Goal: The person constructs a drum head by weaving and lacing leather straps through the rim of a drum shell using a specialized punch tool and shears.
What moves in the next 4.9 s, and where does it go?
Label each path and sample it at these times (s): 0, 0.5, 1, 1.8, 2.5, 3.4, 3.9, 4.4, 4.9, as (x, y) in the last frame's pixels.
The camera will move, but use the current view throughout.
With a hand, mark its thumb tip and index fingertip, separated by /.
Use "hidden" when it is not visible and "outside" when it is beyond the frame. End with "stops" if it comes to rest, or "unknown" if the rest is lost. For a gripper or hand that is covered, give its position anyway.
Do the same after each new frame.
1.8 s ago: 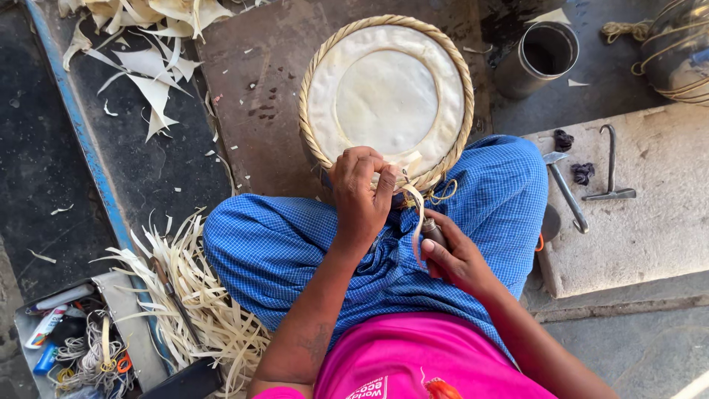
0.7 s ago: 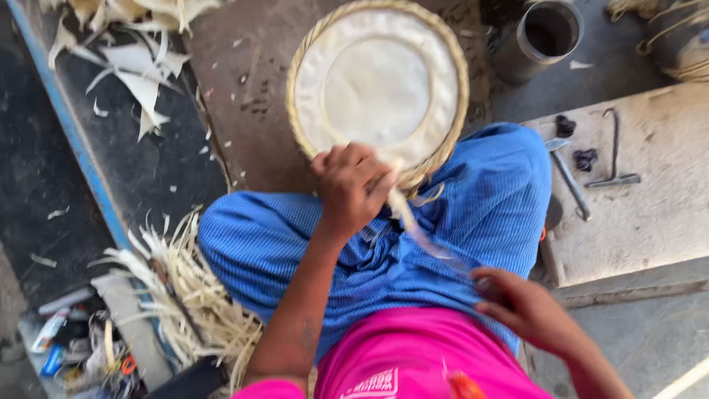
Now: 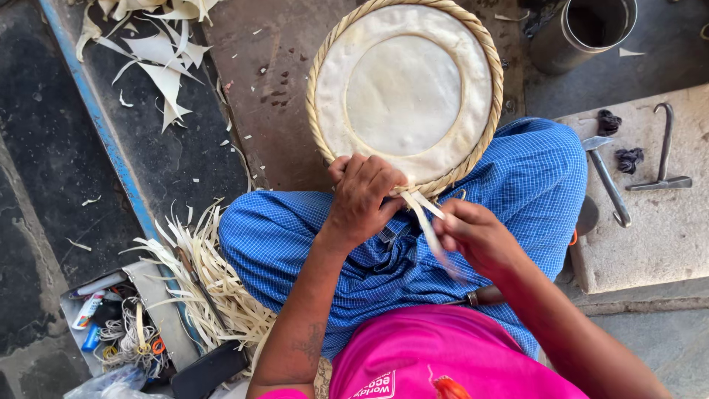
tabla drum with hide head: (404, 95) (405, 97) (401, 91) (383, 113) (374, 104) (379, 110) (391, 111) (386, 113) (373, 115)
wooden-handled awl: (482, 297) (482, 297) (487, 280) (450, 200) (435, 176) (436, 170) (426, 170) (427, 185) (424, 195)
pale leather lacing strap: (429, 225) (444, 231) (443, 182) (386, 34) (376, 24) (374, 4) (431, 72) (404, 84) (365, 76)
left hand: (407, 199)/(403, 182) (406, 198)/(404, 179) (415, 151)/(410, 148) (383, 90)/(378, 87) (385, 85)/(378, 87) (389, 94)/(384, 100) (411, 109)/(404, 108) (411, 119)/(401, 113) (389, 121)/(381, 123)
right hand: (443, 219)/(437, 229) (481, 242)/(475, 262) (476, 283)/(468, 256) (457, 204)/(465, 158) (451, 197)/(457, 154) (444, 185)/(450, 144) (431, 199)/(448, 137) (421, 207)/(441, 160) (427, 212)/(429, 158)

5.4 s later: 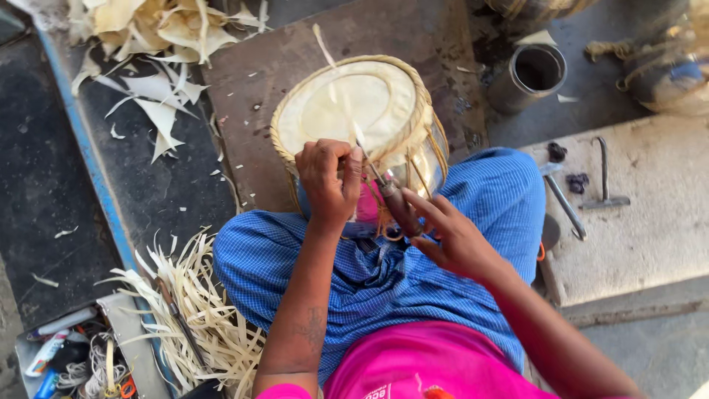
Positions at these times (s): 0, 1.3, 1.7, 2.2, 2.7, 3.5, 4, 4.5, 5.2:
tabla drum with hide head: (358, 136) (361, 135) (358, 134) (357, 136) (352, 134) (364, 128) stops
wooden-handled awl: (393, 199) (394, 207) (393, 207) (395, 203) (400, 213) (409, 209) stops
pale leather lacing strap: (340, 86) (343, 98) (340, 97) (355, 97) (367, 143) (379, 134) (373, 126) (376, 123) (379, 122)
left hand: (358, 149)/(349, 154) (360, 157)/(351, 163) (361, 156)/(352, 163) (365, 157)/(355, 162) (374, 167)/(365, 174) (377, 171)/(368, 178) (381, 171)/(371, 177) stops
right hand: (412, 247)/(405, 194) (441, 189)/(438, 182) (421, 188)/(428, 170) (425, 182)/(429, 171) (428, 180)/(428, 170) (531, 164)/(561, 159) (429, 195)/(435, 180) (427, 191)/(433, 181) (439, 180)/(446, 174)

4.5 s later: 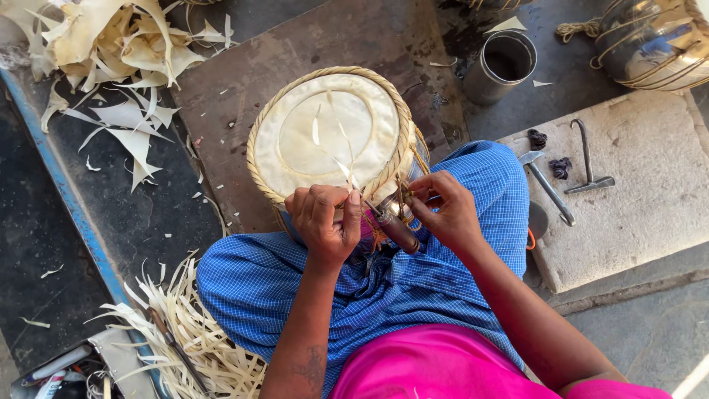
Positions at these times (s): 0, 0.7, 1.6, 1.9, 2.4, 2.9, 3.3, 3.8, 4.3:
tabla drum with hide head: (333, 144) (334, 144) (335, 156) (324, 159) (314, 160) (319, 159) stops
wooden-handled awl: (391, 225) (393, 225) (385, 238) (377, 244) (364, 247) (369, 246) (372, 245) stops
pale leather lacing strap: (346, 142) (348, 141) (391, 227) (381, 219) (335, 200) (334, 196) stops
left hand: (357, 191)/(349, 197) (359, 189)/(350, 195) (373, 219)/(369, 214) (355, 202)/(348, 204) (362, 212)/(350, 202) (351, 207)/(342, 203) (357, 206)/(344, 198) (356, 204)/(344, 203) (355, 201)/(339, 209)
right hand: (408, 199)/(413, 189) (419, 185)/(425, 179) (415, 245)/(406, 246) (411, 231)/(401, 226) (384, 214)/(342, 203) (385, 193)/(379, 171) (378, 197)/(368, 188) (366, 202)/(354, 190) (360, 205)/(361, 198)

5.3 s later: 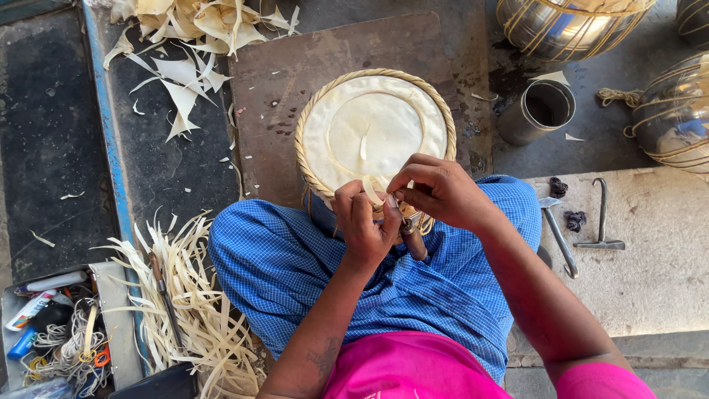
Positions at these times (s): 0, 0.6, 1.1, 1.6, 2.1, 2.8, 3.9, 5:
tabla drum with hide head: (376, 146) (375, 145) (382, 131) (371, 120) (381, 138) (379, 145) (384, 136) (381, 115)
wooden-handled awl: (412, 237) (412, 235) (417, 206) (445, 293) (439, 308) (439, 308) (429, 302) (447, 173)
pale leather lacing strap: (374, 188) (380, 180) (378, 120) (389, 133) (400, 177) (410, 204) (391, 27) (391, 27)
left hand: (391, 199)/(378, 198) (398, 197)/(389, 194) (399, 157)/(394, 132) (371, 98)/(368, 91) (406, 198)/(410, 188) (409, 207)/(411, 195) (417, 180)/(408, 175) (406, 100)/(399, 99)
right hand: (400, 196)/(394, 188) (419, 210)/(427, 203) (410, 218)/(409, 190) (433, 299)/(427, 279) (411, 208)/(424, 202) (420, 227)/(429, 220) (428, 311)/(427, 286) (448, 193)/(456, 159)

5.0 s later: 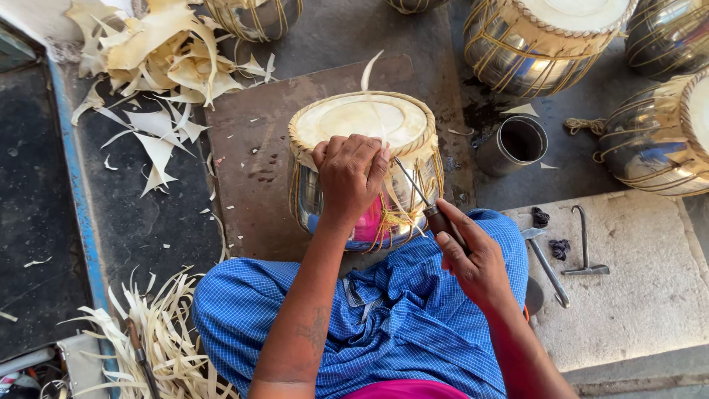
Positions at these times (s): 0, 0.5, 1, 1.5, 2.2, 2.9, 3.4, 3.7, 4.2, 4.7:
tabla drum with hide head: (366, 164) (358, 165) (364, 167) (367, 174) (371, 165) (365, 179) (368, 178) (365, 174) (365, 175) (359, 171)
wooden-handled awl: (436, 219) (418, 219) (431, 213) (409, 224) (406, 250) (412, 258) (417, 265) (420, 270) (419, 272) (407, 266)
pale leather lacing strap: (370, 89) (370, 89) (370, 89) (370, 89) (393, 170) (418, 257) (394, 203) (387, 215) (378, 209) (372, 212)
left hand: (388, 149)/(382, 147) (409, 167)/(377, 145) (405, 177)/(373, 160) (398, 188)/(379, 178) (398, 198)/(388, 190) (381, 233)/(385, 227) (385, 225)/(385, 218) (382, 223)/(380, 212) (384, 225)/(382, 217) (378, 219)/(370, 223)
right hand: (438, 236)/(441, 200) (427, 229)/(428, 199) (440, 223)/(434, 198) (408, 234)/(410, 208) (398, 259)/(411, 228) (418, 275)/(407, 277) (394, 214)/(384, 200) (390, 231)/(372, 204) (387, 227)/(381, 194) (421, 225)/(419, 194)

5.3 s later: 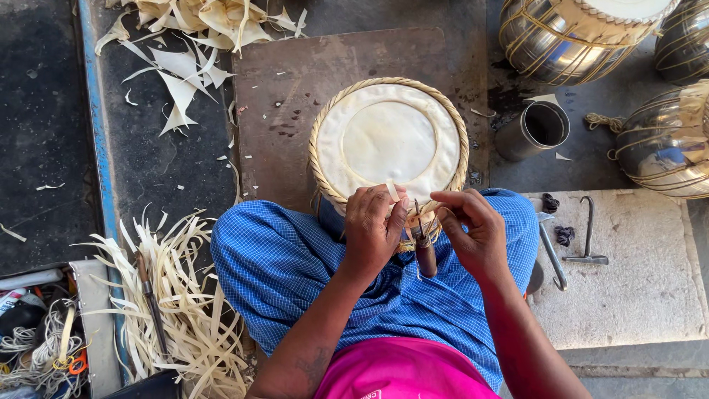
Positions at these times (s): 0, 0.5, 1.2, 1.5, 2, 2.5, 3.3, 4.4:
tabla drum with hide head: (389, 153) (384, 152) (399, 136) (386, 140) (395, 146) (397, 142) (406, 138) (399, 139)
wooden-handled awl: (424, 249) (422, 248) (441, 229) (447, 317) (466, 293) stops
pale leather lacing strap: (394, 193) (399, 192) (397, 229) (419, 284) (434, 213) (439, 232) (444, 245) (430, 245)
left hand: (407, 200)/(399, 199) (417, 204)/(407, 200) (428, 170)/(430, 146) (402, 152)/(401, 145) (419, 211)/(419, 193) (419, 212)/(428, 202) (420, 222)/(426, 199) (408, 214)/(413, 198)
right hand: (440, 211)/(435, 197) (424, 204)/(427, 200) (426, 225)/(421, 206) (433, 316)/(432, 295) (438, 223)/(441, 211) (440, 238)/(451, 238) (438, 247)/(442, 240) (424, 307)/(431, 292)

